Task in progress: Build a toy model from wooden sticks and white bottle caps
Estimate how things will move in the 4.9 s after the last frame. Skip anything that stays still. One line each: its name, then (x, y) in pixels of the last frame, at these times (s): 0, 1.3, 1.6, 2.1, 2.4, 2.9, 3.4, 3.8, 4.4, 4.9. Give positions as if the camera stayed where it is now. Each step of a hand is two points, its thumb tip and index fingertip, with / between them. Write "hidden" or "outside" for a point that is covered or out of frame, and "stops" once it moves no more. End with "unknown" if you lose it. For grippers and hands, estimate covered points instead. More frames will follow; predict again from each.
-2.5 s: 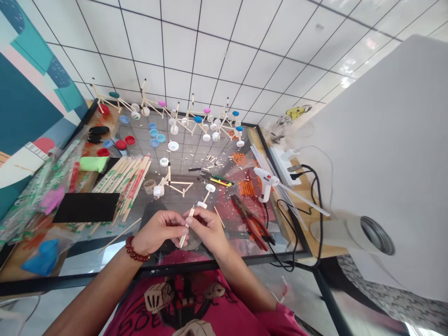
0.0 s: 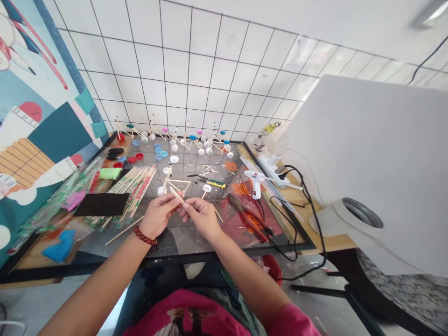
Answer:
wooden axle with two white bottle-cap wheels: (204, 194) (204, 194) (204, 194) (204, 194) (204, 194) (196, 199) (190, 216) stops
short wooden stick: (176, 194) (176, 197) (184, 212) (182, 210) (169, 192) (154, 187) (187, 202) (166, 189) (184, 198) (192, 202)
short wooden stick: (178, 192) (179, 199) (186, 212) (183, 210) (167, 194) (153, 189) (190, 201) (201, 200) (202, 206) (201, 208)
left hand: (183, 199)/(181, 194) (186, 204)/(184, 200) (193, 216)/(189, 217) (190, 213)/(188, 212) (173, 195)/(174, 194) (162, 185)/(160, 186) (190, 210)/(186, 208) (176, 198)/(169, 203) (193, 209)/(193, 198) (188, 203)/(190, 203)
right hand: (180, 204)/(181, 209) (187, 200)/(184, 200) (181, 204)/(180, 210) (197, 196)/(192, 191) (218, 194)/(202, 181) (198, 210)/(202, 206) (189, 207)/(191, 197) (206, 200)/(208, 199) (207, 207)/(207, 207) (204, 211)/(204, 203)

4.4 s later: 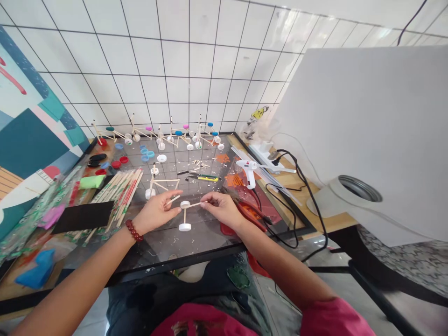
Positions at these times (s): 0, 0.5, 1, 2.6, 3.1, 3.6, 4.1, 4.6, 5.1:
white hot glue gun: (248, 168) (248, 168) (248, 168) (248, 168) (235, 173) (204, 197) (203, 198) (203, 197) (204, 205)
short wooden stick: (174, 199) (182, 202) (195, 201) stops
left hand: (184, 209)/(184, 197) (177, 204)/(180, 202) (186, 226)/(182, 191) (181, 216)/(180, 191) (182, 221)/(178, 186) stops
right hand: (199, 204)/(200, 204) (197, 209)/(196, 201) (205, 209)/(204, 212) (247, 179)/(255, 173) (230, 184)/(229, 180) (204, 203)/(202, 203) (204, 205)/(202, 204) (205, 203)/(201, 203) (206, 210)/(203, 213)

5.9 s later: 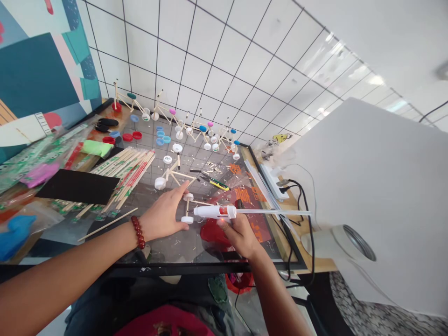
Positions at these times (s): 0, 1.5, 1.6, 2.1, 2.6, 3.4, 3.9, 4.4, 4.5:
white hot glue gun: (216, 212) (220, 213) (219, 214) (222, 213) (229, 214) (267, 183) stops
right hand: (217, 219)/(211, 219) (219, 219)/(214, 221) (218, 220)/(215, 223) (220, 219)/(217, 219) (229, 221)/(221, 219) (263, 185)/(261, 185) (256, 202)/(267, 197) (242, 208)/(238, 203) (231, 207)/(227, 204)

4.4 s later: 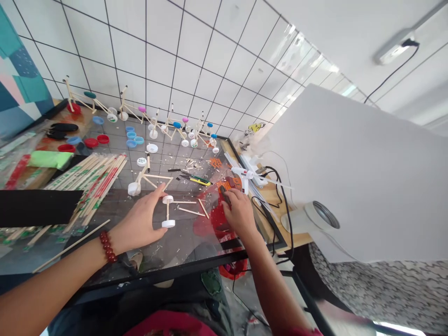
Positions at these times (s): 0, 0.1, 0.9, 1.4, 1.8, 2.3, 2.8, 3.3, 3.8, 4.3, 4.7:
short wooden stick: (184, 203) (184, 203) (184, 203) (184, 203) (184, 203) (184, 203) (184, 203) (184, 203) (190, 195) (177, 215) (178, 212)
short wooden stick: (192, 212) (192, 212) (183, 206) (178, 203) (178, 204) (178, 205) (177, 205) (181, 206) stops
left hand: (165, 223)/(168, 183) (165, 223)/(167, 183) (164, 223)/(169, 189) (164, 223)/(170, 196) stops
right hand: (224, 201)/(220, 197) (213, 202)/(209, 200) (190, 201)/(185, 203) (188, 202)/(183, 204) (187, 204)/(182, 206) (186, 205)/(180, 207) (184, 207)/(179, 208) (201, 196)/(196, 197) (200, 198)/(195, 201) (195, 212)/(185, 215) (197, 211)/(186, 214)

